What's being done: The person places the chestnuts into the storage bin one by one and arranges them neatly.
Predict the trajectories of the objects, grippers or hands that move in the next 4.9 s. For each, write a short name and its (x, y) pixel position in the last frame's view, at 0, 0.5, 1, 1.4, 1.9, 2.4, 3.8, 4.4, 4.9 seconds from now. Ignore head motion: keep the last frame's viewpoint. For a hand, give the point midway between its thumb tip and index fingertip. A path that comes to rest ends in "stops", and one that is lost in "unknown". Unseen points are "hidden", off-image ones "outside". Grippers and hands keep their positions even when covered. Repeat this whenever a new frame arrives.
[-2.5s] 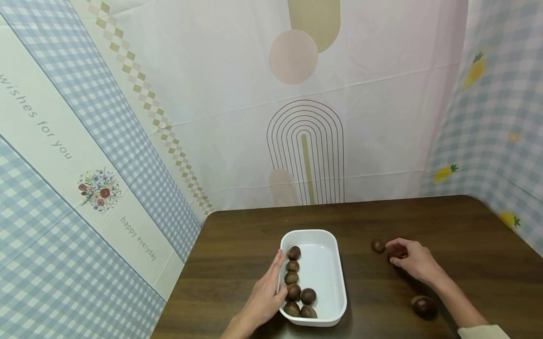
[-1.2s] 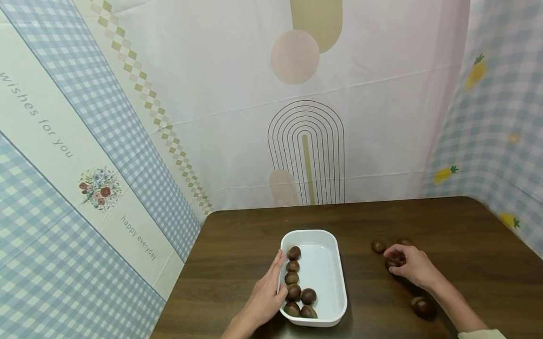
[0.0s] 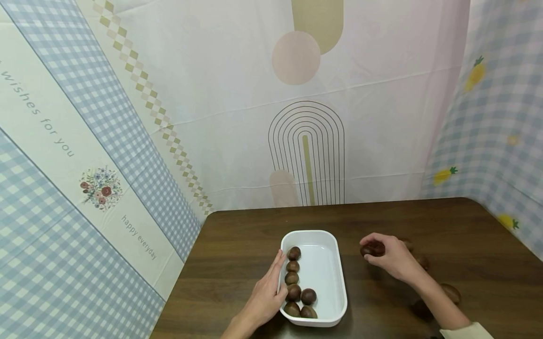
dark brown chestnut: (368, 250) (344, 248) (324, 259) (314, 265) (307, 270) (305, 276) (306, 283) stops
right hand: (363, 250) (340, 248) (320, 259) (310, 266) (304, 273) (301, 278) (352, 238) (386, 244) (399, 252)

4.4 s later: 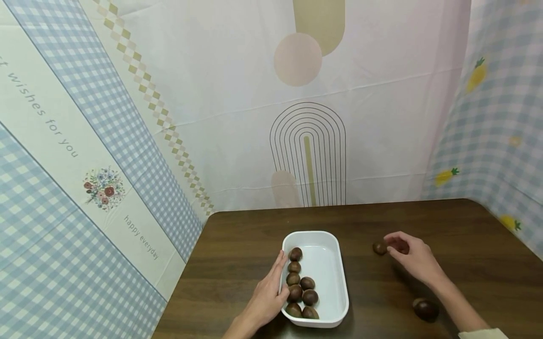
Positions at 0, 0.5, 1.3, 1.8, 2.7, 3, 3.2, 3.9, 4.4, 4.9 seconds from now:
reddish brown chestnut: (421, 263) (421, 263) (421, 263) (421, 263) (420, 262) (411, 259) (406, 258) (373, 249) (347, 249) (326, 254)
right hand: (387, 245) (400, 253) (410, 255) (414, 260) (411, 259) (403, 258) (399, 257) (367, 249) (342, 248) (321, 254)

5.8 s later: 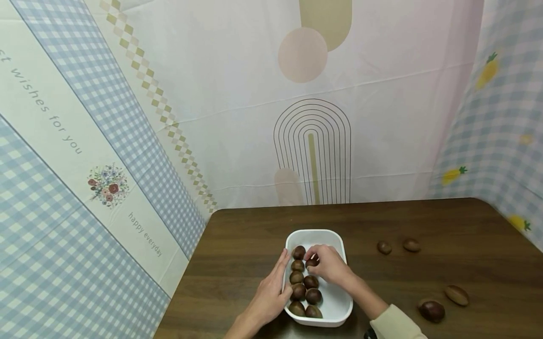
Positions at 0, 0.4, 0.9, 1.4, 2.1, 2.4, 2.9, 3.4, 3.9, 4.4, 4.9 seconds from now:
right hand: (309, 264) (308, 267) (308, 266) (317, 248) (353, 230) (366, 228) (377, 235) (381, 241) (382, 245) stops

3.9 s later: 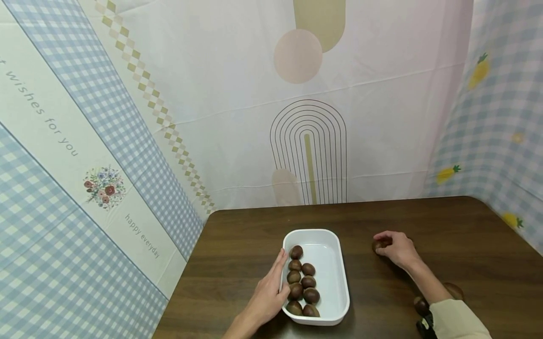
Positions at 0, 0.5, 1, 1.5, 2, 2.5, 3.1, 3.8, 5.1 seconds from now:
small brown chestnut: (379, 246) (379, 246) (376, 246) (368, 242) (351, 236) (333, 239) (317, 245) (309, 252) (308, 258)
right hand: (378, 244) (377, 245) (374, 245) (366, 241) (347, 236) (331, 238) (315, 245) (310, 253) (323, 231)

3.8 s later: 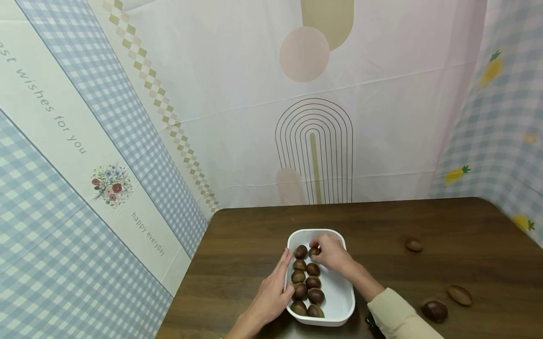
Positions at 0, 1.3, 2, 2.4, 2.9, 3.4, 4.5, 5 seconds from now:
oval brown chestnut: (414, 245) (414, 245) (414, 245) (414, 245) (414, 245) (414, 245) (408, 238) (388, 230)
right hand: (315, 253) (328, 231) (368, 223) (392, 223) (407, 234) (412, 241) (403, 237) (382, 230)

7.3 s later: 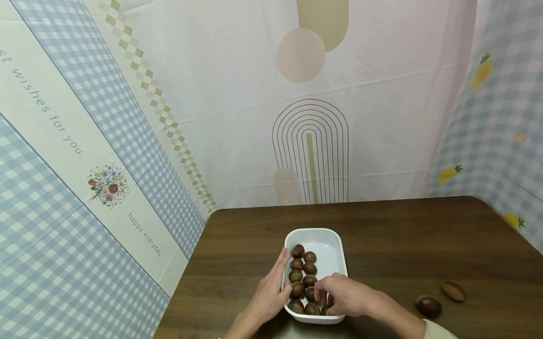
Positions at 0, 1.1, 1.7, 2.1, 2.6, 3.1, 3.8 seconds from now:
right hand: (326, 307) (322, 294) (344, 256) (380, 250) (424, 261) (446, 279) (448, 287)

